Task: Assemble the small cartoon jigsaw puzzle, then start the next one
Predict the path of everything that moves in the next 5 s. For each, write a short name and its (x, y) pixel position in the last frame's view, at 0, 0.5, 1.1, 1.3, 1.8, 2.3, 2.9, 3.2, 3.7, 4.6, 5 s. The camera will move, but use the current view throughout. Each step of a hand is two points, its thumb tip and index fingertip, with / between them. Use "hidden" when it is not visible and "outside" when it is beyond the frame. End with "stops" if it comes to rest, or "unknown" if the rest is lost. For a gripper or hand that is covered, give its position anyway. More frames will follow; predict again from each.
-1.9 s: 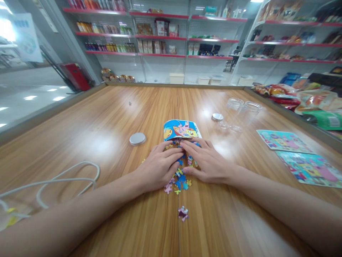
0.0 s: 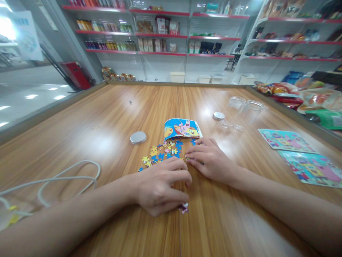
joined white and purple puzzle pieces: (184, 208) (188, 196) (187, 187) (187, 186) (187, 186) (186, 186) (188, 187) (188, 186) (188, 182) stops
blue and yellow puzzle piece: hidden (187, 164) (188, 168) (188, 175) (188, 178) (189, 176) (187, 173) stops
left hand: (181, 204)/(186, 204) (187, 201)/(185, 195) (186, 190)/(179, 188) (187, 190)/(178, 189) (186, 190)/(178, 191) (185, 190)/(178, 191) (183, 187)/(182, 188) (182, 194)/(184, 195) (181, 192)/(178, 195) stops
right hand: (190, 160)/(187, 159) (189, 170)/(184, 161) (191, 169)/(193, 173) (191, 176)/(197, 180) (194, 182)/(194, 181) (195, 171)/(192, 175) (191, 170)/(191, 171) (190, 171)/(192, 171) stops

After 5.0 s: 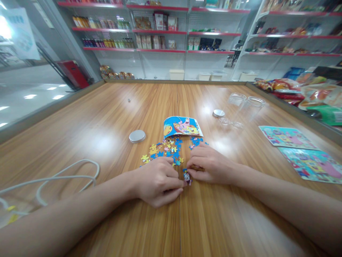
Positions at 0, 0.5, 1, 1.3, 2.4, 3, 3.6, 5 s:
joined white and purple puzzle pieces: (188, 178) (188, 178) (188, 180) (187, 180) (187, 180) (187, 180) (187, 180) (178, 200)
blue and yellow puzzle piece: (185, 171) (185, 171) (186, 171) (186, 171) (186, 171) (186, 172) (186, 171) (183, 190)
left hand: (181, 189)/(180, 192) (183, 183)/(185, 183) (183, 183)/(184, 185) (183, 183)/(183, 186) (183, 182)/(184, 185) (183, 182)/(185, 185) (182, 182)/(184, 187) (168, 160)/(168, 174)
right hand: (189, 171)/(191, 171) (189, 171)/(192, 171) (192, 167)/(194, 168) (193, 181)/(195, 186) (194, 180)/(194, 185) (197, 180)/(200, 187) (197, 181)/(202, 187) (186, 178)/(195, 181)

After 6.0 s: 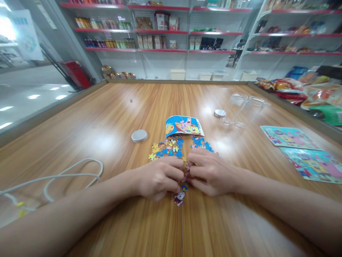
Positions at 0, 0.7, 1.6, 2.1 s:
joined white and purple puzzle pieces: (180, 198) (179, 192) (183, 181) (183, 183)
blue and yellow puzzle piece: (184, 188) (183, 181) (183, 172) (182, 174)
pink puzzle piece: (188, 173) (192, 181) (189, 181) (192, 178)
left hand: (175, 185)/(177, 196) (173, 189)/(177, 193) (181, 183)/(181, 183) (181, 185)/(181, 185)
right hand: (190, 178)/(193, 180) (195, 190)/(193, 181) (188, 192)/(196, 181) (192, 187)/(200, 182)

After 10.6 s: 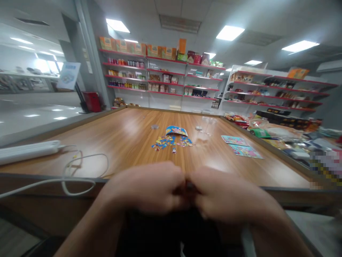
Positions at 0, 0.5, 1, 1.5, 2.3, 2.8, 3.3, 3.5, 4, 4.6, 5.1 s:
left hand: (182, 196)/(176, 199) (166, 124)/(165, 124) (166, 128)/(165, 131) (168, 127)/(170, 126) (167, 129)/(170, 132) (167, 132)/(173, 135) (164, 129)/(166, 131) (161, 128)/(163, 131) (168, 136)/(172, 136) (170, 141)/(172, 141) (170, 139)/(170, 141)
right hand: (193, 192)/(188, 196) (187, 133)/(184, 132) (184, 136)/(181, 136) (182, 132)/(179, 130) (182, 132)/(179, 131) (184, 134)/(180, 134) (182, 134)/(180, 134) (185, 130)/(182, 131) (181, 138)/(179, 139) (178, 141)/(176, 142) (179, 140)/(177, 141)

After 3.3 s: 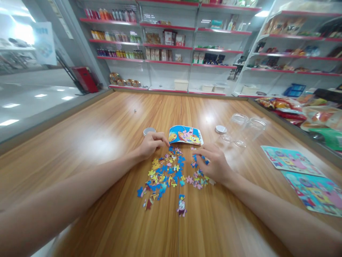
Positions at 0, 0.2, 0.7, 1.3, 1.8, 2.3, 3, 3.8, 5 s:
joined white and purple puzzle pieces: (182, 208) (182, 208) (182, 208) (182, 208) (182, 208) (182, 208) (182, 198) stops
blue and yellow puzzle piece: (182, 198) (182, 198) (182, 198) (182, 198) (182, 198) (182, 198) (182, 189) stops
pink and yellow puzzle piece: hidden hidden hidden hidden (186, 169) (188, 170) (188, 183) (186, 189) (187, 193)
left hand: (164, 144)/(169, 147) (159, 142)/(164, 146) (172, 163)/(178, 160) (175, 172)/(178, 167) (175, 167)/(176, 166) (175, 175)/(188, 170) (180, 200)/(174, 196) (178, 198)/(171, 198) (177, 199)/(171, 198)
right hand: (197, 155)/(193, 156) (204, 151)/(198, 153) (195, 167)/(191, 168) (190, 176)/(186, 177) (191, 170)/(187, 172) (189, 171)/(191, 181) (191, 185)/(194, 192) (189, 192)/(189, 194) (193, 192)/(191, 193)

